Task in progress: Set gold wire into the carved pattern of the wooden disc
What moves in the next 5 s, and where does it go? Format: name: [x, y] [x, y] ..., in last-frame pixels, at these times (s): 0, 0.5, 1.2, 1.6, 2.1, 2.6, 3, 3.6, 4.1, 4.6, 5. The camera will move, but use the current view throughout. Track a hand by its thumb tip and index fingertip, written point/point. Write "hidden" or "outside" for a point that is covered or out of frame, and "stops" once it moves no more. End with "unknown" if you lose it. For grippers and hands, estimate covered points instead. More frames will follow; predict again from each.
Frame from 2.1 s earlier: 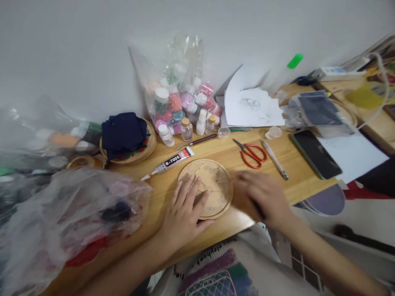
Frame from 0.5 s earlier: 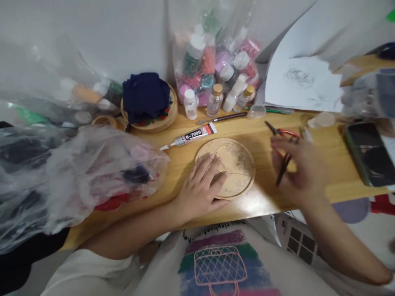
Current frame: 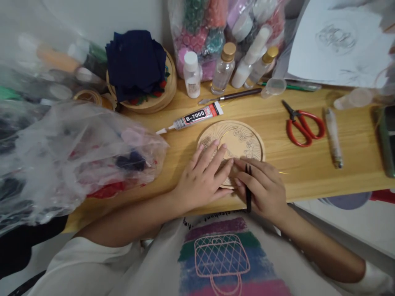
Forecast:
thin gold wire: [262, 167] [262, 168] [262, 168] [263, 168] [261, 167] [262, 168] [262, 168] [262, 168] [262, 168] [234, 161] [233, 161]

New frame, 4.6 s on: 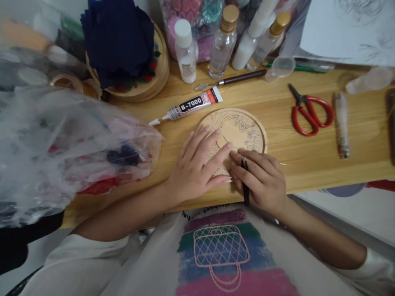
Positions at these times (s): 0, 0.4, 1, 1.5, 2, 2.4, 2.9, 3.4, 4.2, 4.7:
left hand: [229, 176]/[229, 145] [230, 177]/[228, 148] [229, 175]/[223, 152] [227, 176]/[222, 149] [226, 172]/[220, 147] [228, 173]/[223, 142] [227, 170]/[219, 146] [223, 169]/[218, 145] [217, 163]/[220, 142] [215, 154]/[213, 157]

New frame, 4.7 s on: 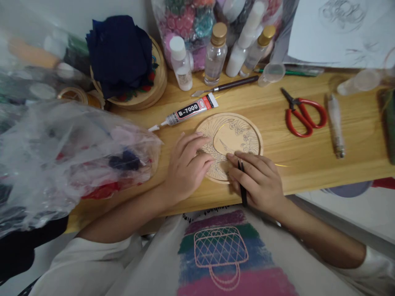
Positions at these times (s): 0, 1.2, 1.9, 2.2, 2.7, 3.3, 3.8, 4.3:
black tweezers: [243, 184] [244, 185] [252, 182] [251, 184] [249, 183] [272, 145] [237, 144] [236, 142]
left hand: [212, 157]/[211, 160] [229, 180]/[224, 174] [232, 184]/[226, 171] [232, 182]/[227, 171] [237, 188]/[231, 169] [234, 187]/[230, 173] [231, 181]/[231, 173] [230, 181]/[230, 173]
right hand: [231, 176]/[227, 172] [232, 176]/[226, 170] [236, 173]/[232, 169] [235, 173]/[232, 170] [236, 174]/[230, 170] [238, 143]/[230, 143] [219, 152]/[214, 146] [219, 151]/[215, 149]

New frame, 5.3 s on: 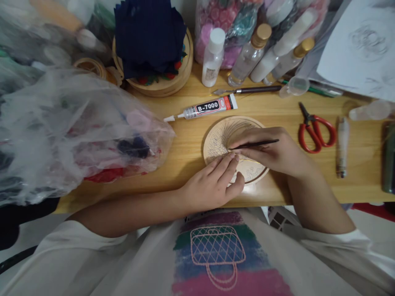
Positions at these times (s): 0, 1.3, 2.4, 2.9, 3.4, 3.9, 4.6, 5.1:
black tweezers: [255, 145] [258, 142] [265, 137] [253, 147] [254, 146] [255, 142] [267, 141] [283, 138]
right hand: [236, 150]/[231, 150] [236, 153]/[234, 155] [241, 154]/[239, 150] [235, 152]/[229, 152] [236, 150]/[230, 152] [235, 151]/[232, 154] [243, 158]/[242, 157] [254, 156]/[253, 150]

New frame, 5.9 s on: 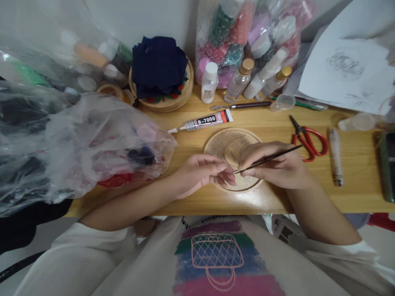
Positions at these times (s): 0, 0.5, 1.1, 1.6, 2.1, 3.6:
black tweezers: [269, 159] [269, 159] [273, 161] [276, 149] stops
thin gold wire: [233, 171] [233, 171] [232, 168] [233, 165] stops
left hand: [234, 167]/[232, 173] [237, 172]/[231, 176] [235, 169]/[224, 174] [233, 169]/[221, 169] [227, 158]/[221, 168] [226, 155]/[217, 169]
right hand: [242, 175]/[241, 172] [242, 176]/[240, 174] [244, 173]/[242, 168] [244, 160]/[244, 156] stops

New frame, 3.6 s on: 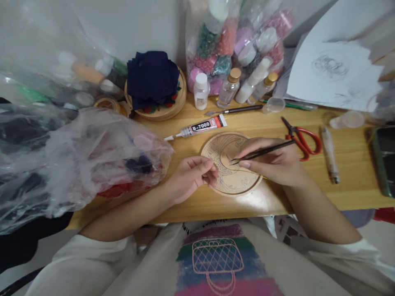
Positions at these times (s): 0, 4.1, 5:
black tweezers: [264, 151] [284, 130] [292, 130]
thin gold wire: [227, 168] [235, 171] [235, 171]
left hand: [219, 161]/[212, 174] [152, 262]/[152, 275] [236, 165]/[222, 176]
right hand: [238, 164]/[237, 160] [256, 128]/[256, 131] [265, 127]/[262, 129]

